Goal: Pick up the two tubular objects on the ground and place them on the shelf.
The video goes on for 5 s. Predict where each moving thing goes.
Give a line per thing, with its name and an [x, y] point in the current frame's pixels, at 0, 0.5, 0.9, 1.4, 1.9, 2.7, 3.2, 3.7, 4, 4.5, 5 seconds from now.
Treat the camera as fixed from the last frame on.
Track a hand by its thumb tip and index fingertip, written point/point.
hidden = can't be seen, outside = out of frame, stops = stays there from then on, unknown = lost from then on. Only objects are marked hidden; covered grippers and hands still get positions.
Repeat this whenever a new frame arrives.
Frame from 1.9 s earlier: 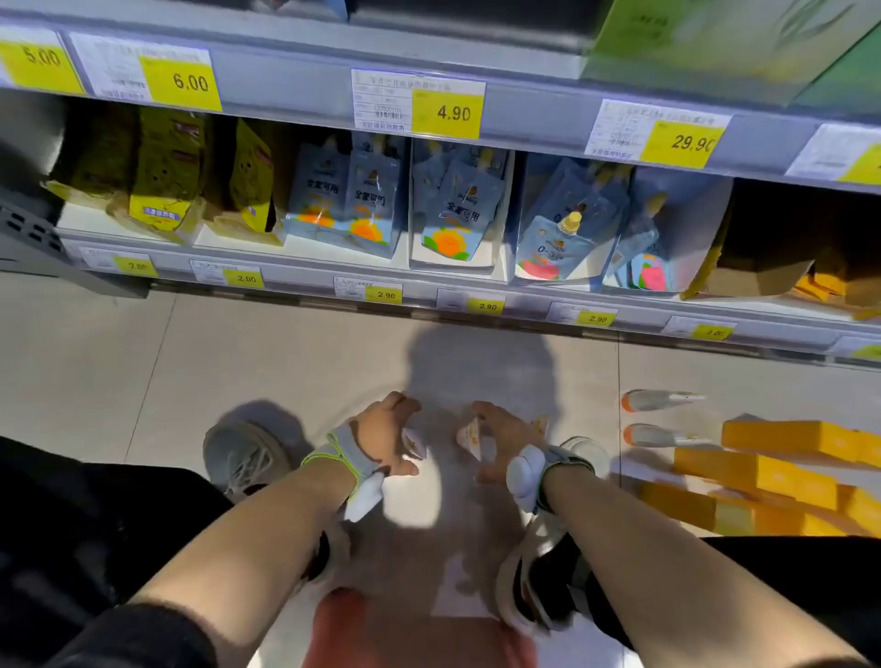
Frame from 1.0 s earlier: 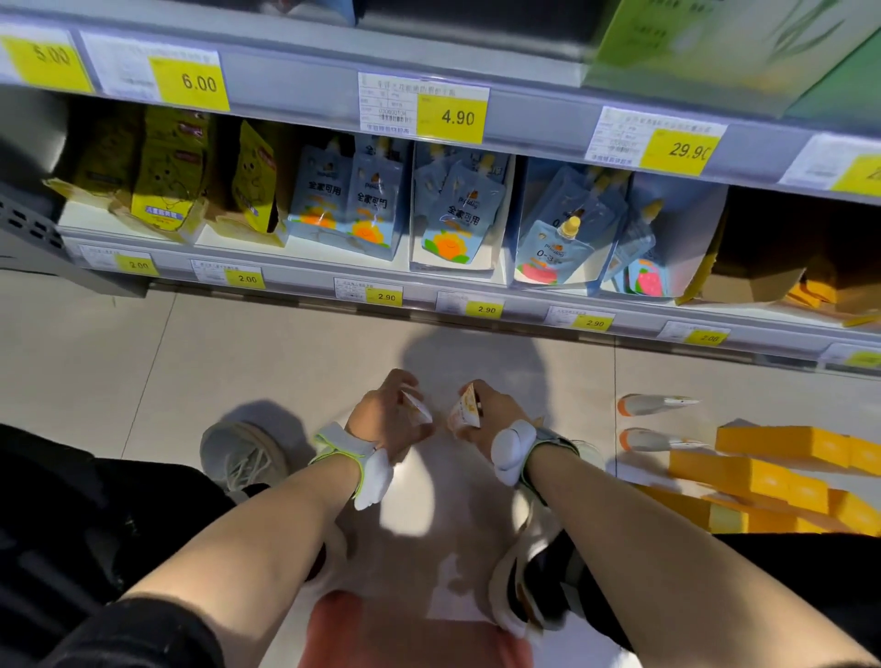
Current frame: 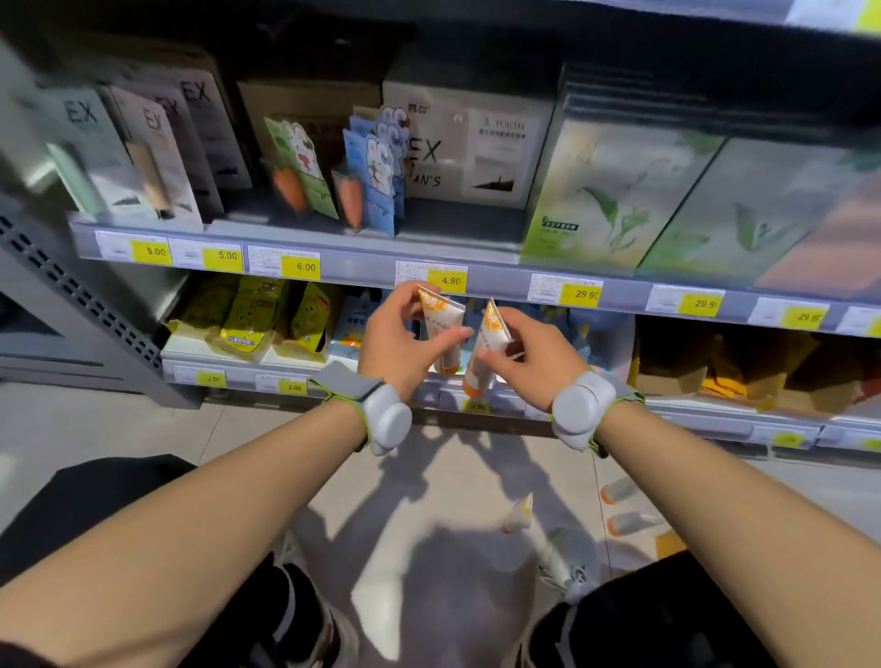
white tube with orange cap: [443, 328] [448, 214] [446, 158] [431, 165] [436, 159] [433, 168] [448, 169] [473, 157] [477, 154] [477, 157] [473, 167]
white tube with orange cap: [487, 344] [504, 235] [495, 185] [478, 183] [482, 176] [479, 174] [484, 170] [511, 158] [517, 158] [518, 157] [515, 176]
left hand: [470, 332]/[442, 301] [477, 204]/[440, 149] [480, 136]/[439, 112] [466, 139]/[414, 134] [453, 178]/[414, 160] [443, 213]/[421, 209] [457, 211]/[432, 210] [482, 198]/[456, 208] [486, 197]/[464, 200] [481, 201]/[453, 197] [474, 233]/[464, 215]
right hand: [476, 350]/[475, 319] [499, 238]/[506, 181] [498, 186]/[502, 130] [483, 178]/[489, 157] [469, 204]/[502, 171] [460, 243]/[469, 234] [461, 244]/[461, 228] [475, 235]/[497, 211] [470, 235]/[512, 202] [475, 231]/[494, 213] [512, 239]/[507, 234]

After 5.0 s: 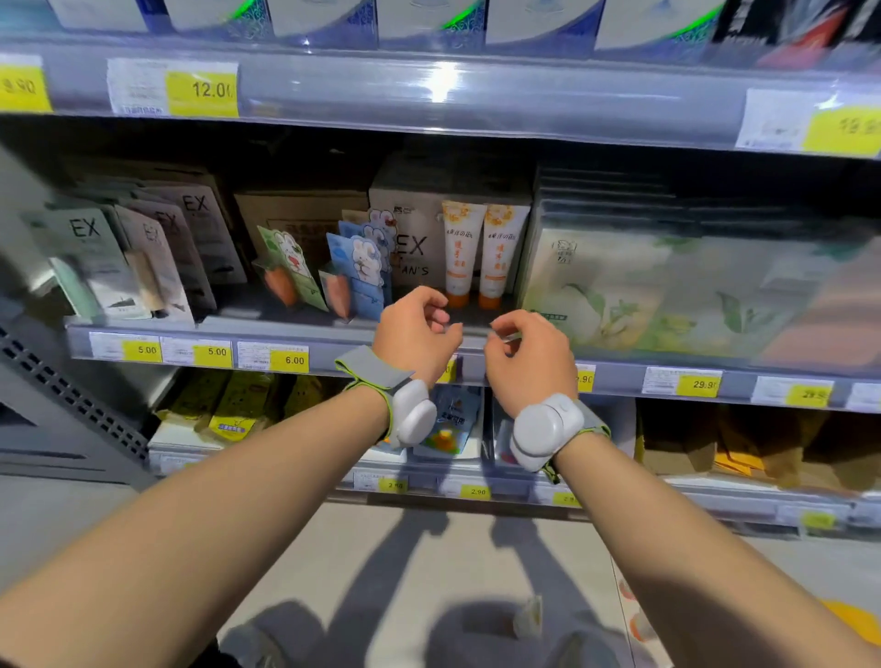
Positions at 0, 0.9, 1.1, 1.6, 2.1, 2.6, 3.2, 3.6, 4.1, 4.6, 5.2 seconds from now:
white tube with orange cap: [529, 617] [529, 617] [529, 617] [529, 617] [531, 627] [526, 615] [545, 565] [521, 488] [458, 400] [435, 371] [414, 353]
white tube with orange cap: [643, 627] [643, 627] [643, 627] [643, 627] [652, 630] [642, 618] [599, 547] [565, 493] [518, 401] [508, 363] [495, 345]
left hand: [458, 324]/[447, 307] [536, 535]/[544, 517] [540, 576]/[539, 542] [542, 616]/[543, 549] [527, 665]/[544, 612] [534, 625]/[533, 611] [566, 562]/[553, 552] [534, 491]/[520, 461] [460, 369]/[459, 358] [427, 330]/[431, 332] [399, 310]/[408, 314]
right hand: [495, 330]/[490, 324] [644, 496]/[638, 507] [663, 532]/[664, 548] [687, 616]/[689, 586] [670, 624]/[659, 587] [652, 602]/[653, 603] [610, 546]/[615, 526] [567, 496]/[579, 481] [524, 381]/[523, 368] [519, 300]/[484, 326] [473, 308]/[462, 307]

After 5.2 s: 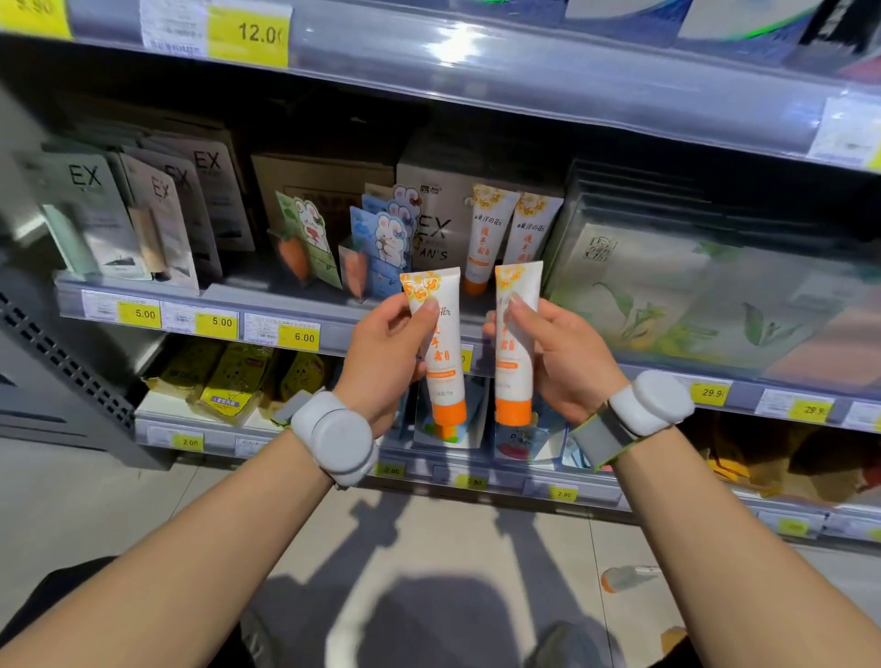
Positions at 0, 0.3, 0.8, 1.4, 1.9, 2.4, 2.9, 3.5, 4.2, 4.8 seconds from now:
white tube with orange cap: [440, 344] [439, 330] [451, 266] [453, 266] [455, 264] [458, 263] [474, 259] [468, 259] [478, 255] [481, 253]
white tube with orange cap: [516, 342] [517, 321] [520, 274] [494, 274] [495, 265] [496, 265] [513, 254] [513, 260] [527, 253] [526, 256]
left hand: [431, 298]/[442, 303] [440, 294]/[440, 291] [452, 244]/[453, 224] [452, 243]/[448, 233] [456, 290]/[441, 267] [459, 299]/[445, 280] [471, 293]/[462, 275] [478, 286]/[461, 266] stops
right hand: [507, 302]/[493, 300] [519, 290]/[514, 282] [530, 262]/[539, 244] [501, 261]/[513, 252] [480, 302]/[504, 284] [468, 328]/[469, 292] [468, 329]/[479, 284] [468, 325]/[480, 283] [463, 328]/[487, 290] [460, 326]/[490, 283]

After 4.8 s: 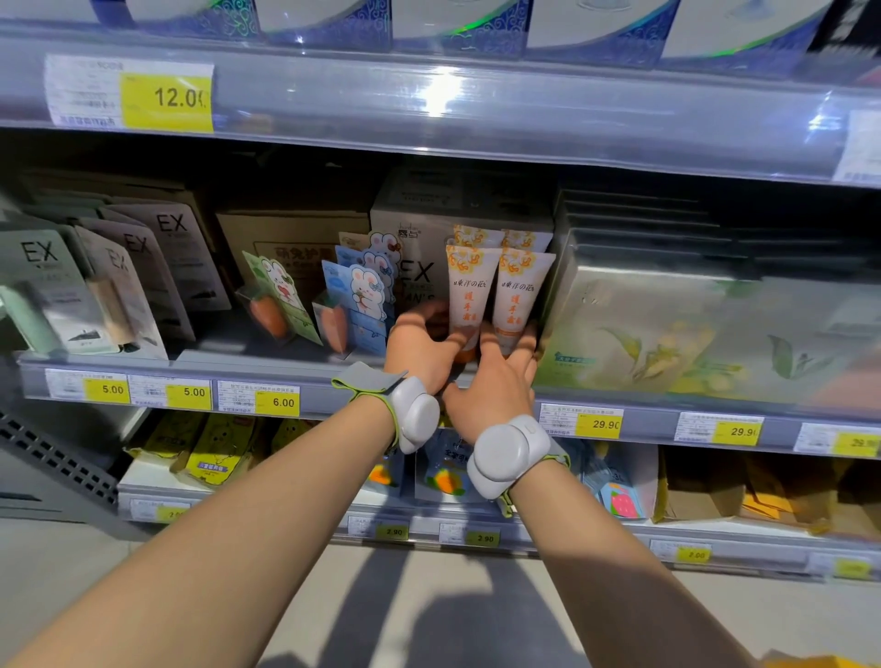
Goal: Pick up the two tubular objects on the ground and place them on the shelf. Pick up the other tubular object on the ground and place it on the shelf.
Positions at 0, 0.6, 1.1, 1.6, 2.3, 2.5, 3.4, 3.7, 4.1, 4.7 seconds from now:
white tube with orange cap: [516, 298] [514, 300] [513, 320] stops
white tube with orange cap: [662, 636] [662, 636] [662, 636] [662, 636] [662, 636] [662, 636] [662, 636] [662, 636] [669, 636] [681, 653]
left hand: [468, 329]/[454, 309] [471, 345]/[452, 314] [468, 363]/[443, 333] [636, 456]/[635, 439] [803, 616]/[800, 613] [809, 642]/[815, 648] [712, 660]/[697, 627] [702, 667]/[678, 613] [690, 648]/[679, 625] [684, 652]/[683, 614]
right hand: [450, 380]/[480, 328] [456, 394]/[481, 351] [461, 420]/[469, 379] [630, 485]/[627, 479] [825, 638]/[826, 627] [839, 664]/[836, 655] outside outside outside outside

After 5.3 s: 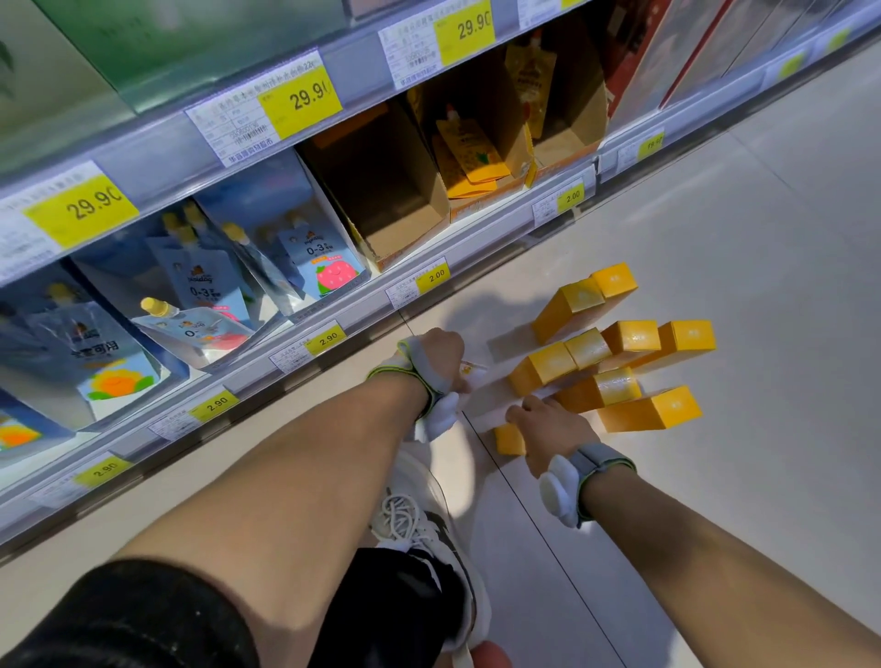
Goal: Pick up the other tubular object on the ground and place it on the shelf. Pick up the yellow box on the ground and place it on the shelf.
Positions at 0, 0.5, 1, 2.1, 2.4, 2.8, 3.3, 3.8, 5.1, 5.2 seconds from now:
white tube with orange cap: [469, 375] [413, 370] [274, 290] outside outside outside outside outside outside outside
tall yellow box: [512, 438] [466, 412] [334, 402] outside outside outside outside outside outside hidden
left hand: [473, 378]/[452, 367] [425, 372]/[388, 364] [251, 262]/[245, 250] outside outside unknown
right hand: [532, 441]/[512, 413] [464, 410]/[473, 356] [335, 356]/[380, 253] outside outside outside outside outside unknown

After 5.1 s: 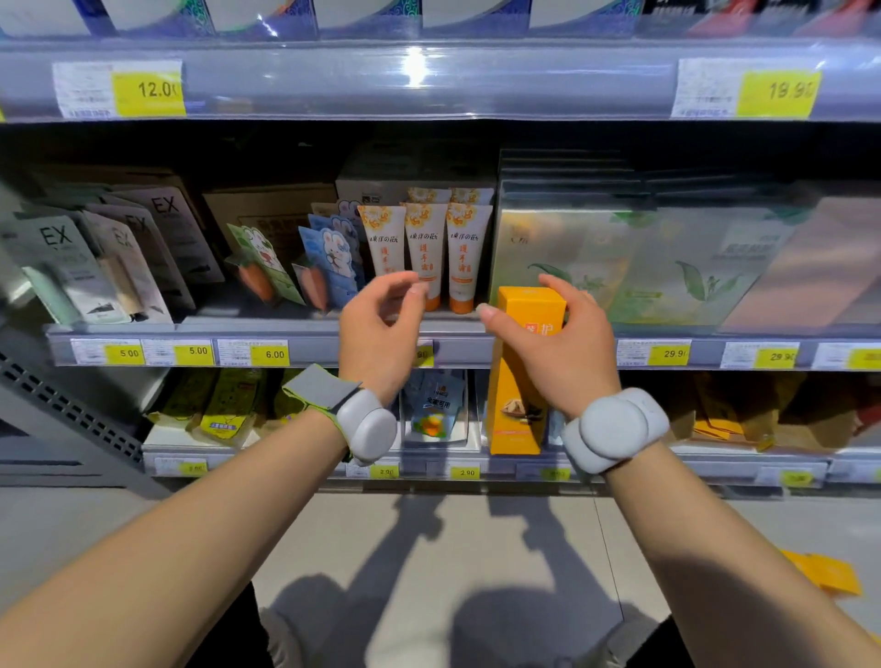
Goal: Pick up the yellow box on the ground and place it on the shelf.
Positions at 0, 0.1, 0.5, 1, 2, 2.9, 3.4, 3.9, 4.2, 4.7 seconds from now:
tall yellow box: [523, 370] [529, 368] [612, 348] [808, 204] outside outside outside outside outside outside
left hand: [418, 284]/[421, 272] [457, 301]/[469, 294] [618, 360]/[612, 311] [843, 200]/[794, 161] outside outside outside outside outside outside
right hand: [480, 303]/[534, 264] [489, 299]/[534, 274] [586, 257]/[638, 221] [833, 234]/[860, 166] outside outside outside outside outside outside

